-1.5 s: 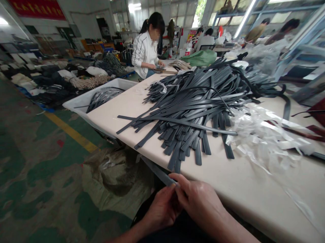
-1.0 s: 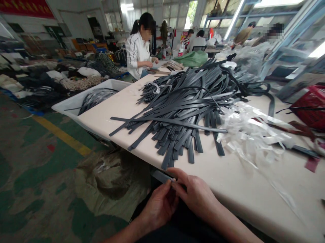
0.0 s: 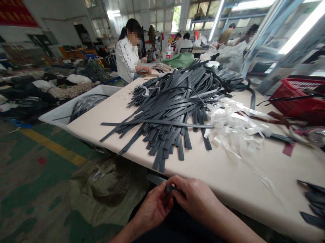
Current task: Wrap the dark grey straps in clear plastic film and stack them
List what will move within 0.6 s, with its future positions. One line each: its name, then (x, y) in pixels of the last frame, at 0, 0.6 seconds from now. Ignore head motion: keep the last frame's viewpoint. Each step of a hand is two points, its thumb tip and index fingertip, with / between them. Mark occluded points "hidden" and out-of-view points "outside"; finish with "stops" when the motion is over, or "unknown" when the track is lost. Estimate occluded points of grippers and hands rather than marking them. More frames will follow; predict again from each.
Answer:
dark grey strap: (167, 185) (153, 201)
left hand: (164, 183)/(165, 184) (159, 189)/(158, 190)
right hand: (175, 188)/(166, 184) (159, 199)/(148, 196)

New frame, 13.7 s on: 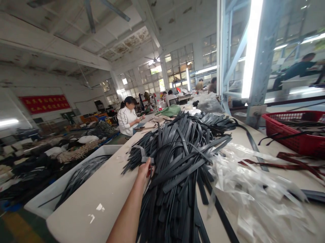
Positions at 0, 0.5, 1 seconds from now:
clear plastic film strip: (143, 154) (140, 161) (170, 219)
left hand: (150, 160)/(151, 164) (144, 159)/(143, 161) (186, 239)/(181, 211)

